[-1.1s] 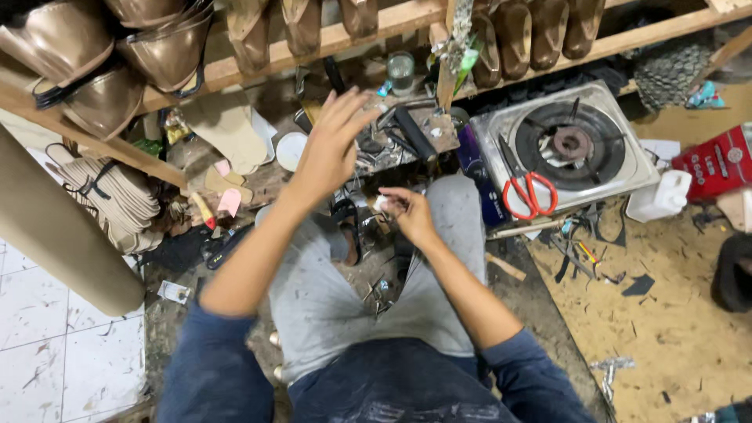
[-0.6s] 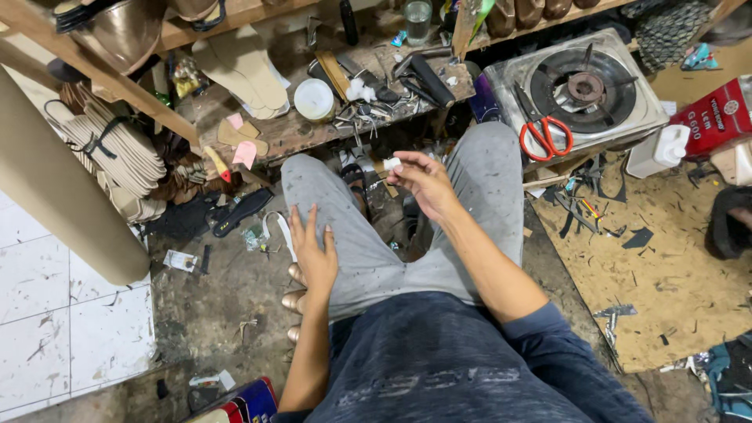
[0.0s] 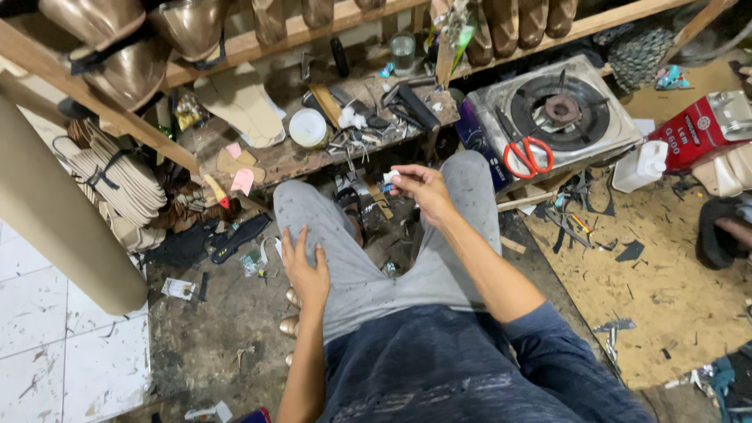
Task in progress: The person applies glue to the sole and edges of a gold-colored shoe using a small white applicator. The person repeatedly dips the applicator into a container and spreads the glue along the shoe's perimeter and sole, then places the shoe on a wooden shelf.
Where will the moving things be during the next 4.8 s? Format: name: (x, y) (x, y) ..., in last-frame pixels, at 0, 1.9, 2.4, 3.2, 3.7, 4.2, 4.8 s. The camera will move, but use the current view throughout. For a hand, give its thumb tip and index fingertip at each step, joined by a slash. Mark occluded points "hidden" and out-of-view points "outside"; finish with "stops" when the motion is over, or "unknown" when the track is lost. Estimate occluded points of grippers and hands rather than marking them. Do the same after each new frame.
small white applicator wad: (391, 177) hidden (383, 166) (391, 134) (363, 128) (318, 132) (319, 131)
gold shoe on a last: hidden outside (410, 203) (410, 266) (333, 248) (308, 266) (300, 267)
left hand: (318, 246)/(304, 226) outside (366, 187)/(387, 171) (380, 234)/(411, 228) (301, 249)/(333, 231) (275, 278)/(304, 249) (267, 275)/(280, 248)
right hand: (394, 176)/(390, 165) (377, 151)/(371, 140) (379, 163)/(377, 154) (390, 135)/(391, 124) (367, 131)/(365, 120) (320, 134)/(315, 123) (319, 136)/(313, 125)

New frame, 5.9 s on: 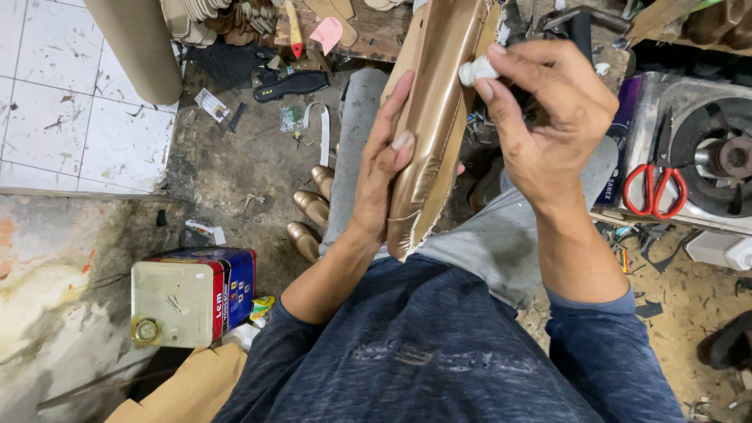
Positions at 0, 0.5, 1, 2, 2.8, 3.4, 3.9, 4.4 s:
small white applicator wad: (476, 72) (443, 146) (442, 135) (416, 165) (594, 38) (555, 85) (484, 139) (483, 142)
gold shoe on a last: (437, 120) (429, 116) (429, 116) (419, 110) (488, 113) (462, 125) (458, 131) (456, 136)
left hand: (400, 142)/(408, 74) (407, 125)/(398, 73) (407, 108)/(404, 65) (391, 90)/(399, 62) (469, 191)/(443, 87) (478, 177)/(439, 97) (470, 177)/(453, 115) (466, 182)/(454, 118)
right hand: (480, 77)/(497, 55) (450, 148)/(457, 125) (446, 147)/(453, 126) (424, 173)/(418, 161) (606, 52)/(593, 41) (567, 93)/(583, 66) (491, 139)/(502, 113) (494, 137)/(498, 117)

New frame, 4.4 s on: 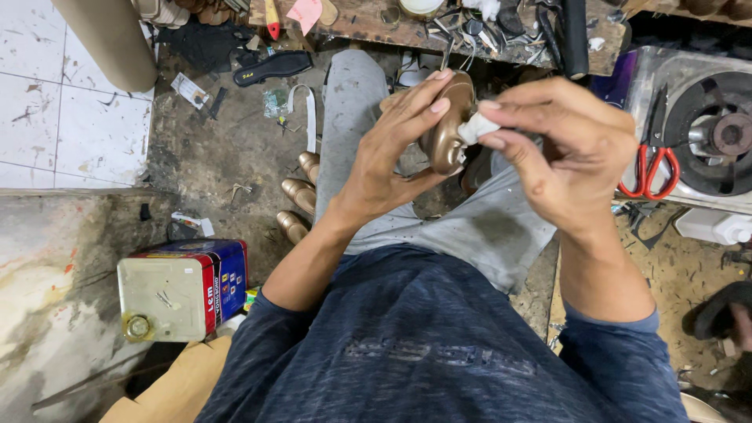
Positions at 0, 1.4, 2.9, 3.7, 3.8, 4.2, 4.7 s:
small white applicator wad: (476, 128) (475, 132) (466, 140) (463, 120) (459, 118) outside (434, 1)
gold shoe on a last: (447, 121) (449, 135) (449, 149) (448, 157) (447, 157) (375, 134) (365, 157)
left hand: (457, 169)/(444, 102) (464, 186)/(445, 100) (465, 196)/(439, 93) (460, 189)/(441, 83) (454, 187)/(435, 88) (309, 112)/(349, 83) (302, 133)/(340, 112)
right hand: (487, 123)/(491, 101) (489, 127)/(493, 109) (480, 136)/(479, 123) (480, 118)/(466, 106) (486, 118)/(467, 109) outside (442, 6)/outside

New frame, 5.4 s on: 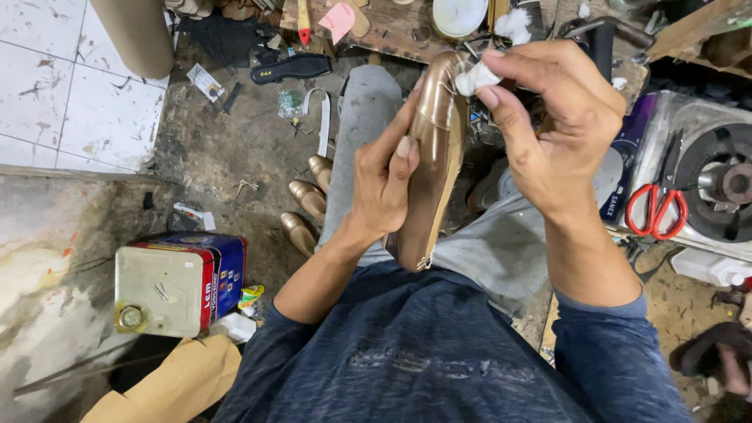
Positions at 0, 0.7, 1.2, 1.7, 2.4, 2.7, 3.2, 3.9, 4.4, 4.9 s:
small white applicator wad: (476, 79) (478, 112) (467, 119) (450, 154) (445, 169) (434, 188) (425, 214) (475, 85) (472, 19) (478, 11)
gold shoe on a last: (430, 161) (441, 172) (437, 175) (430, 174) (429, 155) (422, 141) (417, 140) (406, 159) (359, 139) (360, 137)
left hand: (409, 137)/(415, 82) (429, 146)/(435, 96) (418, 140)/(429, 96) (410, 125)/(424, 96) (397, 97)/(413, 106) (387, 79)/(402, 93) (367, 69)/(385, 77) (370, 123)/(405, 122) (279, 177)/(338, 125) (354, 175)/(322, 128)
right hand: (485, 84)/(492, 59) (492, 112)/(494, 92) (478, 119)/(479, 108) (460, 147)/(461, 136) (457, 165)/(458, 155) (443, 184)/(444, 179) (441, 220)/(435, 211) (482, 98)/(486, 85) (471, 28)/(476, 10) (480, 9)/(491, 2)

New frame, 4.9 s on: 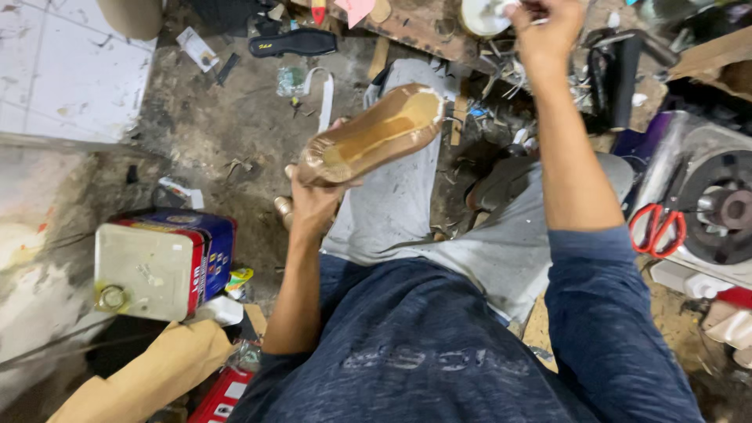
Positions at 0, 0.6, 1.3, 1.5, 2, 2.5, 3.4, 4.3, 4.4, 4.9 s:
small white applicator wad: (505, 8) (509, 164) (517, 200) (515, 200) (514, 202) (515, 215) (515, 220) (530, 180) (529, 177) (552, 141)
gold shoe on a last: (374, 135) (460, 148) (475, 160) (474, 159) (473, 165) (471, 188) (458, 179) (463, 167) (464, 165) (471, 177)
left hand: (365, 176)/(333, 121) (447, 190)/(447, 145) (461, 187)/(471, 152) (462, 188)/(472, 151) (461, 187)/(473, 146) (460, 201)/(475, 157) (456, 212)/(464, 151) (459, 199)/(457, 144) (461, 198)/(453, 135) (461, 163)/(455, 107)
right hand: (508, 6)/(520, 0) (511, 168)/(523, 145) (523, 199)/(533, 185) (526, 200)/(532, 186) (532, 198)/(531, 185) (551, 211)/(532, 203) (547, 217)/(534, 208) (535, 187)/(557, 169) (537, 182)/(556, 163) (556, 152)/(581, 140)

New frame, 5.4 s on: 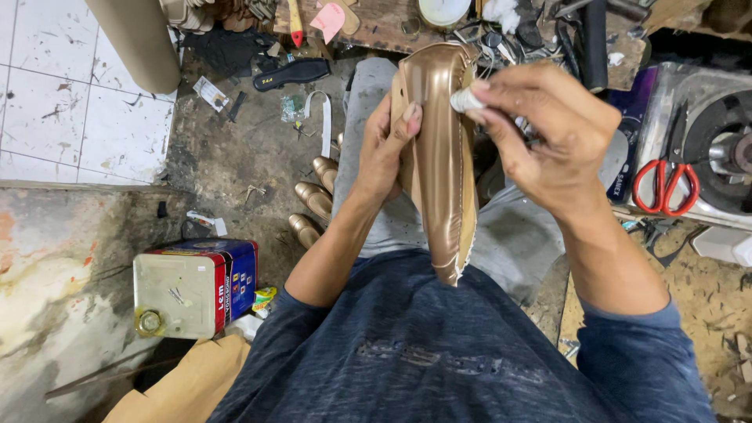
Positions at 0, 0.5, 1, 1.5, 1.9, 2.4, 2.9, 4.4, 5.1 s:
small white applicator wad: (466, 100) (449, 114) (429, 180) (430, 194) (428, 195) (425, 188) (465, 70) (493, 58) (506, 54)
gold shoe on a last: (437, 159) (434, 150) (418, 130) (419, 130) (423, 129) (420, 130) (436, 157) (437, 161) (434, 162)
left hand: (417, 113)/(423, 84) (395, 89)/(414, 74) (378, 71)/(405, 63) (385, 68)/(412, 60) (388, 68)/(418, 65) (387, 71)/(417, 65) (416, 93)/(437, 83) (419, 103)/(441, 87) (413, 104)/(442, 88)
right hand: (478, 99)/(485, 80) (459, 127)/(459, 109) (448, 180)/(443, 170) (445, 196)/(439, 193) (444, 202)/(439, 187) (438, 190)/(437, 176) (480, 76)/(485, 59) (509, 69)/(509, 52) (516, 65)/(519, 47)

